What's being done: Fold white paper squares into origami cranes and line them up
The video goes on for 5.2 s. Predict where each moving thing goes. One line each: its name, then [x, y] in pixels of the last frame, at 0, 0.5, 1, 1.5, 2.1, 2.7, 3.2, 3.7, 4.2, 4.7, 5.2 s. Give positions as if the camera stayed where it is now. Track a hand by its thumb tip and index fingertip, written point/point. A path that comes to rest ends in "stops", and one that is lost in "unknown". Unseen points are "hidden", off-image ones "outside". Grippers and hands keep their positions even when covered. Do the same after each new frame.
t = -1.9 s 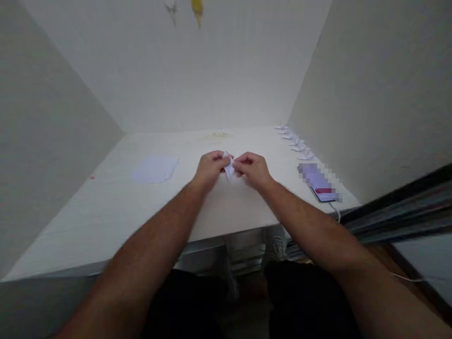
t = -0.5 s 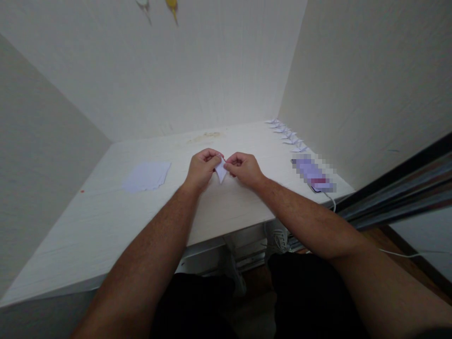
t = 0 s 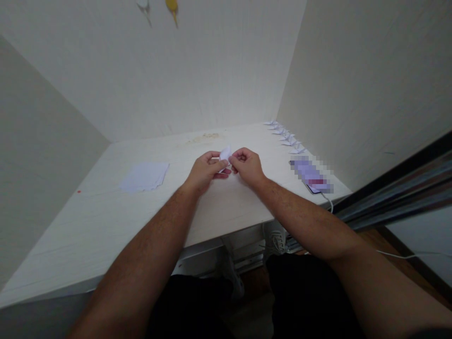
right hand: [227, 158]/[232, 159] [226, 158]/[230, 159] [229, 157]/[234, 159] [232, 156]/[233, 155] [235, 156]/[233, 153] [237, 157]/[236, 154] [225, 159]/[231, 156] [228, 155]/[231, 156] stops

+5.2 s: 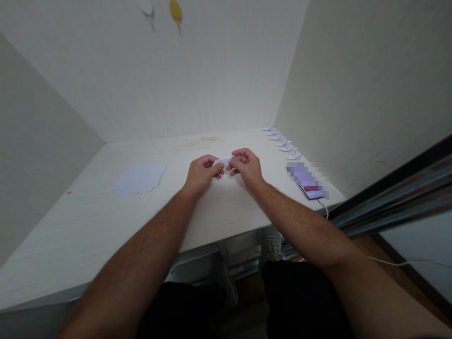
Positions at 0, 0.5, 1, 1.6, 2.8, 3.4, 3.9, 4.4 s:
right hand: [228, 161]/[234, 156] [227, 159]/[230, 161] [230, 157]/[232, 160] [231, 155]/[237, 162] [230, 159]/[235, 163] [226, 162]/[230, 164] [226, 159]/[234, 164] [231, 162]/[233, 159]

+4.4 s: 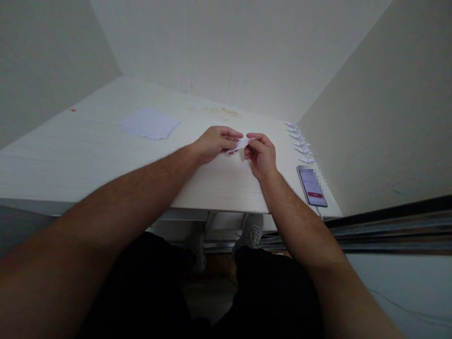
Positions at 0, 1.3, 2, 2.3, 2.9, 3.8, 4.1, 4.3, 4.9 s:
left hand: [240, 147]/[241, 137] [236, 143]/[237, 129] [238, 146]/[239, 140] [238, 145]/[239, 140] [237, 144]/[237, 140] [239, 140]/[236, 140] [237, 141]/[234, 140] [236, 140]/[234, 141] [237, 144]/[234, 146]
right hand: [248, 139]/[249, 137] [240, 144]/[245, 138] [243, 147]/[245, 142] [243, 145]/[246, 143] [244, 145]/[246, 143] [241, 139]/[244, 142] [239, 140]/[243, 143] [239, 141]/[242, 144] [236, 141]/[240, 147]

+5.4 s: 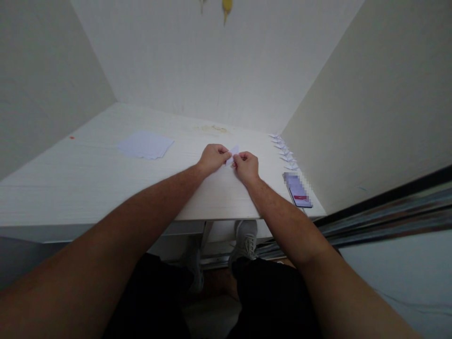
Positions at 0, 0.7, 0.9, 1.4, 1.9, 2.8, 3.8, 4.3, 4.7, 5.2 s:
right hand: [234, 154]/[235, 158] [231, 157]/[235, 157] [231, 160]/[233, 155] [233, 154]/[235, 156] [237, 156]/[237, 156] [232, 160]/[231, 156] [228, 162]/[228, 162] stops

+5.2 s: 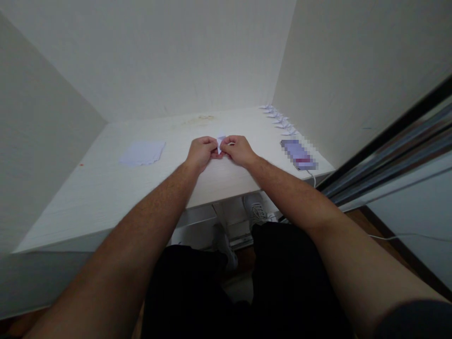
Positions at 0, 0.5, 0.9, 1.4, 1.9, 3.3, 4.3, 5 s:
left hand: [219, 145]/[218, 145] [219, 144]/[217, 144] [219, 145]/[216, 145] [220, 144]/[215, 144] [223, 149]/[218, 142] [223, 148]/[219, 140] [216, 147]/[216, 141] [214, 135]/[217, 136]

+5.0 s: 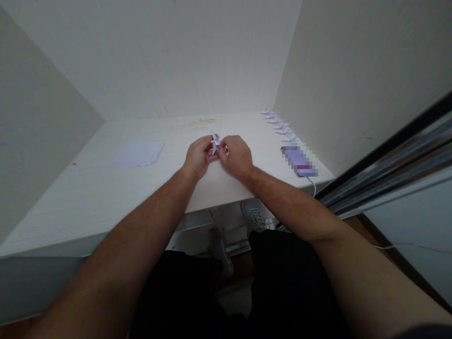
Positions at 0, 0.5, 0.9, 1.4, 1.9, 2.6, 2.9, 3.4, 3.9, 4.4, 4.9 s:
left hand: [214, 139]/[217, 140] [218, 142]/[220, 147] [221, 145]/[224, 146] [221, 153]/[225, 144] [220, 152]/[227, 146] [219, 153]/[226, 146] [218, 152]/[225, 144] [217, 151]/[221, 138] [216, 152]/[220, 141] [214, 155]/[218, 147] [213, 152]/[216, 145]
right hand: [221, 146]/[219, 149] [222, 145]/[218, 146] [221, 146]/[221, 148] [223, 148]/[223, 150] [224, 147]/[224, 149] [225, 146]/[225, 147] [228, 144]/[224, 145] [228, 146]/[225, 143] [226, 155]/[217, 149] [217, 156]/[218, 157] [220, 152]/[221, 154]

